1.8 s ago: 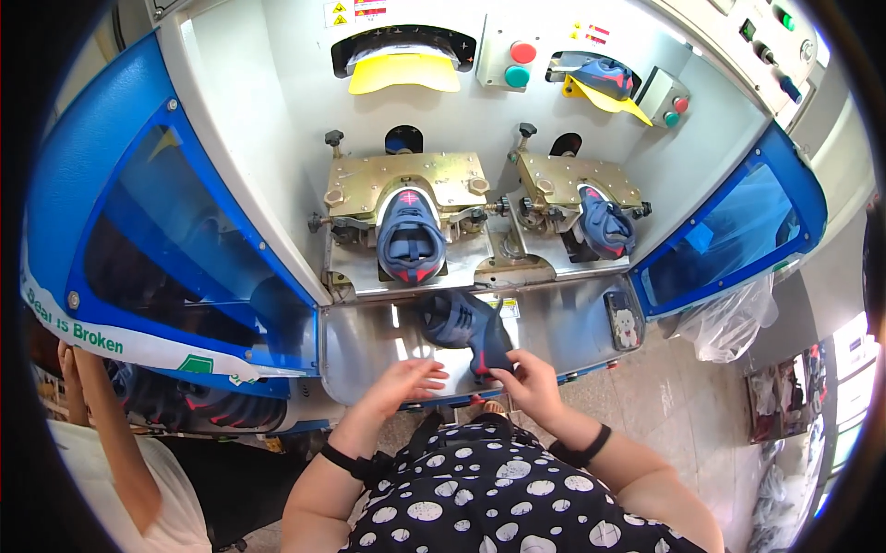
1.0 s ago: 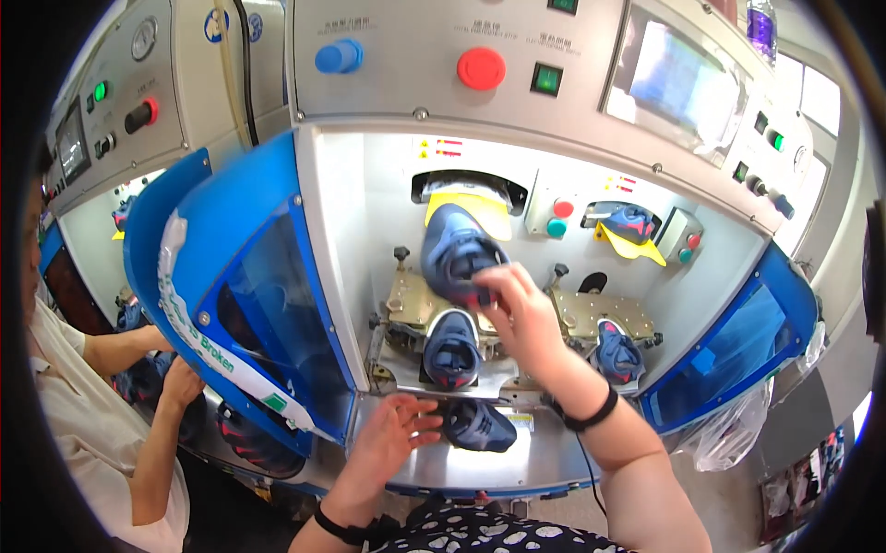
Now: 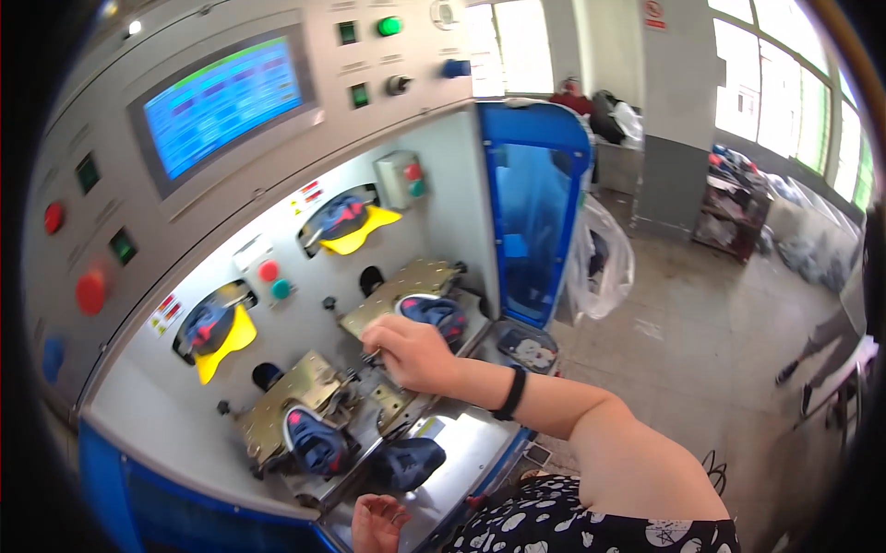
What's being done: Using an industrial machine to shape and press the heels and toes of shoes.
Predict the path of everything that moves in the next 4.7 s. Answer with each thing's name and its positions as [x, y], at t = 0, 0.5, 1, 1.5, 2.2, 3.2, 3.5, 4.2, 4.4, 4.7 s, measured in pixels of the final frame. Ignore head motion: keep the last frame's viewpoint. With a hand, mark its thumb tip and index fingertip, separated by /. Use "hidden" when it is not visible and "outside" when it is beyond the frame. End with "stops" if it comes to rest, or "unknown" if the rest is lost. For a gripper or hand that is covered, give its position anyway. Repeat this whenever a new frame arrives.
navy shoe with red heel: hidden [578, 251] [539, 237] [513, 300] [454, 417] stops
navy shoe with red heel: hidden hidden hidden hidden [577, 255] [623, 277] [496, 398] [477, 378] stops
navy shoe with red heel: hidden hidden hidden hidden [585, 279] [663, 268] [519, 402] [488, 422] stops
left hand: [362, 511]/[375, 498] [421, 451]/[437, 446] [474, 398]/[485, 398] [525, 387]/[527, 378] [427, 480]/[431, 480] [461, 450]/[436, 467] [454, 461]/[429, 472] [474, 453]/[428, 442] [489, 436]/[446, 416] [511, 420]/[477, 394]
right hand: [392, 348]/[381, 345] [582, 269]/[581, 248] [570, 248]/[575, 233] [558, 386]/[555, 364] [579, 272]/[588, 250] [649, 274]/[616, 271] [521, 386]/[507, 386] [603, 236]/[600, 231] [588, 269]/[583, 264] [586, 275]/[582, 271]

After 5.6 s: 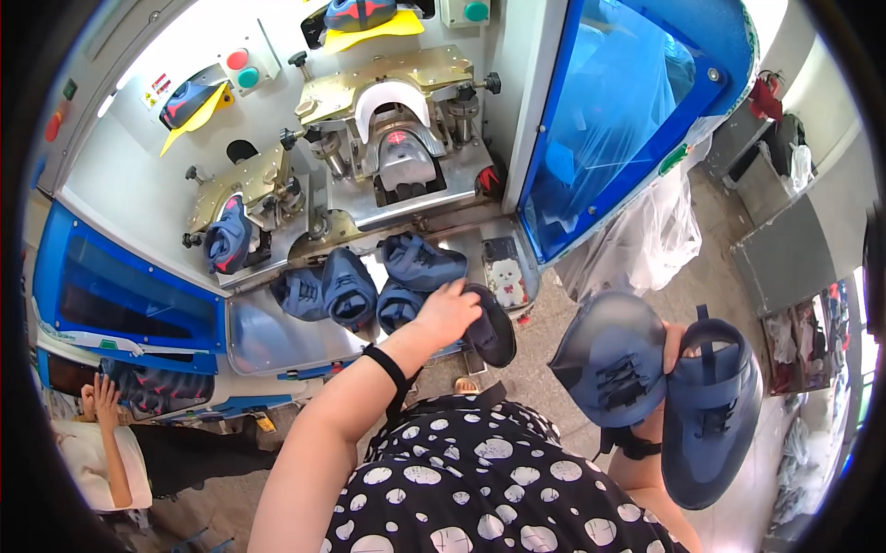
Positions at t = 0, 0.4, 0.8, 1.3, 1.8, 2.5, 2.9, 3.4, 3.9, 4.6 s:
navy shoe with red heel: [487, 325] [384, 326] [284, 348] [280, 337] [304, 324] [264, 347] [248, 331] stops
navy shoe with red heel: [611, 359] [463, 315] [333, 284] [334, 323] stops
navy shoe with red heel: [710, 411] [557, 369] [360, 282] [339, 258] stops
left hand: [460, 321]/[474, 317] [371, 364]/[385, 343] [301, 391]/[307, 369] [288, 371]/[299, 352] [299, 373]/[307, 326] [267, 374]/[278, 370] [243, 357]/[252, 358] [235, 331]/[236, 330] [225, 257]/[240, 263] [234, 292]/[245, 268]
right hand: [667, 346]/[657, 361] [524, 335]/[528, 322] [392, 275]/[386, 281] [380, 278]/[387, 273] [329, 300]/[332, 301] [343, 300]/[339, 296] [289, 303]/[285, 296] [240, 279]/[236, 256] [323, 386]/[329, 390] [272, 346]/[261, 330]

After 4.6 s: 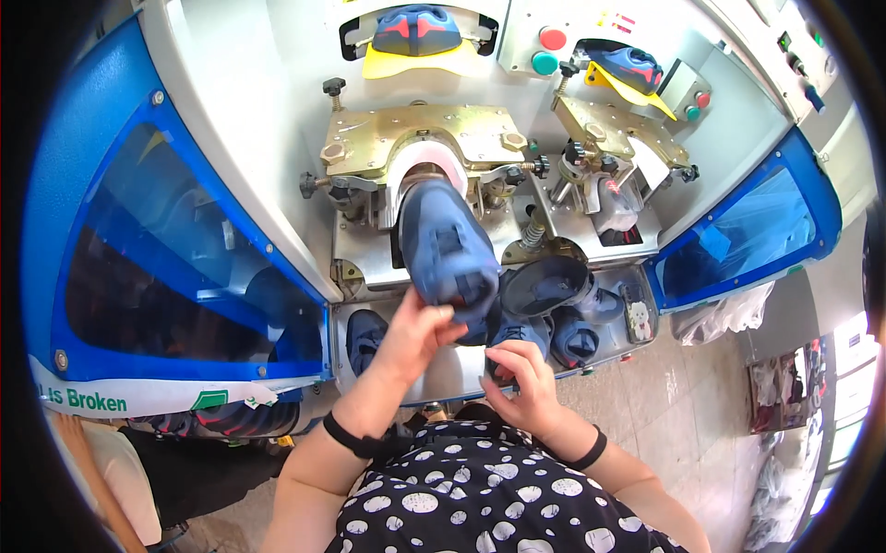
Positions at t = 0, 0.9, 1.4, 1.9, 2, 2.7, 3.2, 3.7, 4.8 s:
navy shoe with red heel: [447, 252] [658, 301] [651, 313] stops
navy shoe with red heel: [627, 68] [627, 68] [627, 68] [620, 73] [631, 88] [634, 221] [634, 213] [628, 204] [628, 203]
left hand: [447, 310]/[446, 279] [402, 322]/[419, 321] [435, 328]/[445, 325] [397, 351]/[408, 347] [393, 352]/[405, 348] [558, 302]/[569, 308] [613, 231]/[617, 243] [602, 230]/[608, 241] [602, 230]/[601, 253]
right hand: [488, 378]/[485, 361] [647, 329]/[661, 327] [658, 139]/[671, 124] [620, 94]/[635, 89] [629, 123]/[645, 121] [625, 257]/[637, 251] [636, 249]/[647, 225] [626, 232]/[623, 209] [610, 223]/[611, 203]

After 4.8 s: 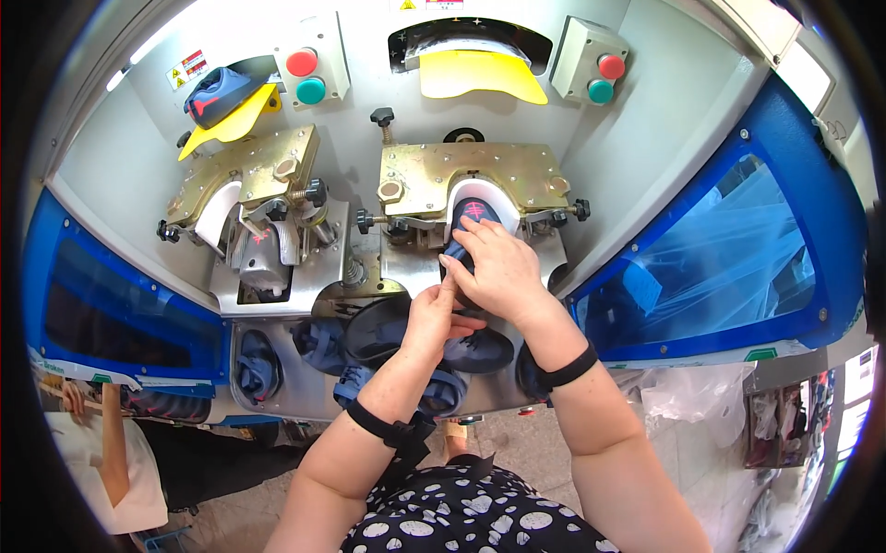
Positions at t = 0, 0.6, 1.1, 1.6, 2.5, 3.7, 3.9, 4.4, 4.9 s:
navy shoe with red heel: [221, 95] [221, 95] [221, 95] [221, 95] [221, 95] [210, 102] [220, 106] [249, 279] [255, 264]
navy shoe with red heel: [378, 329] [378, 329] [363, 321] [391, 304] [470, 47] stops
left hand: [448, 268]/[465, 293] [450, 287]/[457, 301] [385, 340]/[375, 310] [335, 346]/[330, 329] [314, 359]/[324, 343] [251, 384]/[264, 379] [231, 384]/[245, 380] [238, 315]/[255, 314] [247, 291]/[264, 297]
right hand: [448, 262]/[462, 233] [462, 262]/[464, 235] [405, 350]/[399, 328] [435, 360]/[424, 333] [479, 70]/[501, 37] [203, 112]/[209, 87] [197, 127]/[221, 110] [244, 328]/[251, 321] [247, 304]/[259, 299]

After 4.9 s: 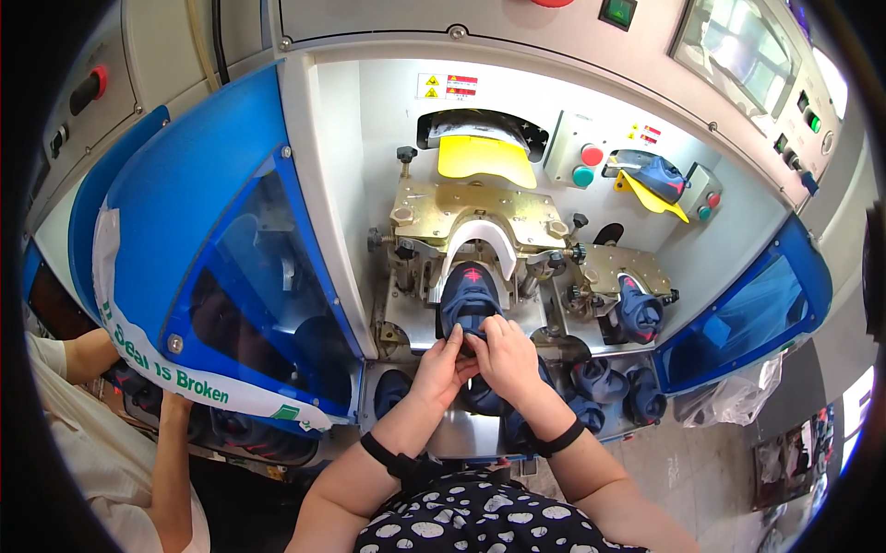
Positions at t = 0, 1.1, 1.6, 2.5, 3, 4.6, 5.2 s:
navy shoe with red heel: [521, 426] [521, 426] [521, 426] [521, 396] [512, 198] [500, 136] [500, 136]
left hand: [455, 327]/[468, 335] [449, 333]/[463, 340] [453, 341]/[462, 349] [498, 397]/[510, 385] [424, 340]/[464, 330] [522, 397]/[532, 404] [564, 400]/[578, 370]
right hand: [473, 337]/[487, 334] [447, 330]/[460, 297] [450, 340]/[462, 304] [562, 426]/[562, 409] [539, 263]/[549, 238] [619, 412]/[616, 415] [604, 388]/[603, 397]

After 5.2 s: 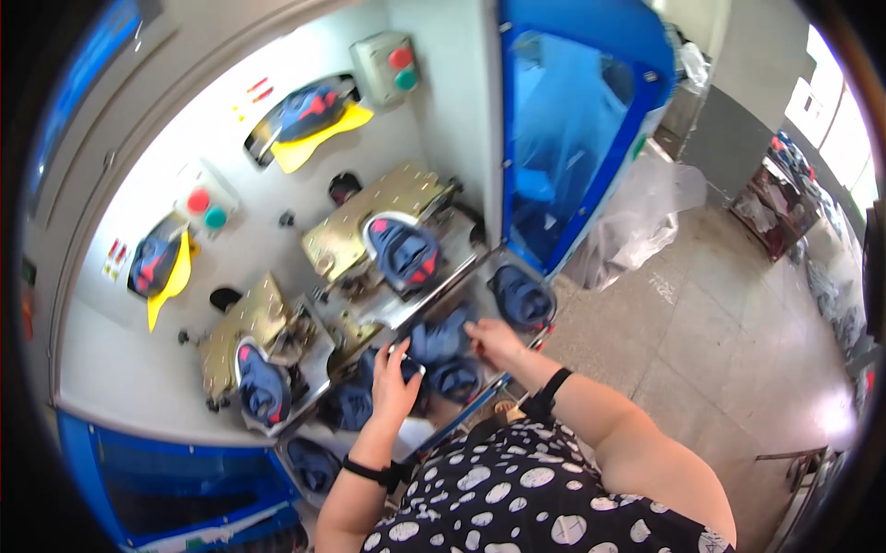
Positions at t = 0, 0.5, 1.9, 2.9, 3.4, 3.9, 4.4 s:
left hand: [418, 376]/[405, 343] [427, 376]/[408, 358] [412, 400]/[402, 391] [421, 403]/[387, 392] [415, 403]/[380, 394] [428, 405]/[386, 392] [427, 404]/[387, 391]
right hand: [466, 325]/[472, 333] [458, 319]/[456, 328] [650, 472]/[583, 489] [623, 388]/[561, 411] [629, 379]/[568, 403] [631, 403]/[570, 434] [627, 431]/[568, 463]

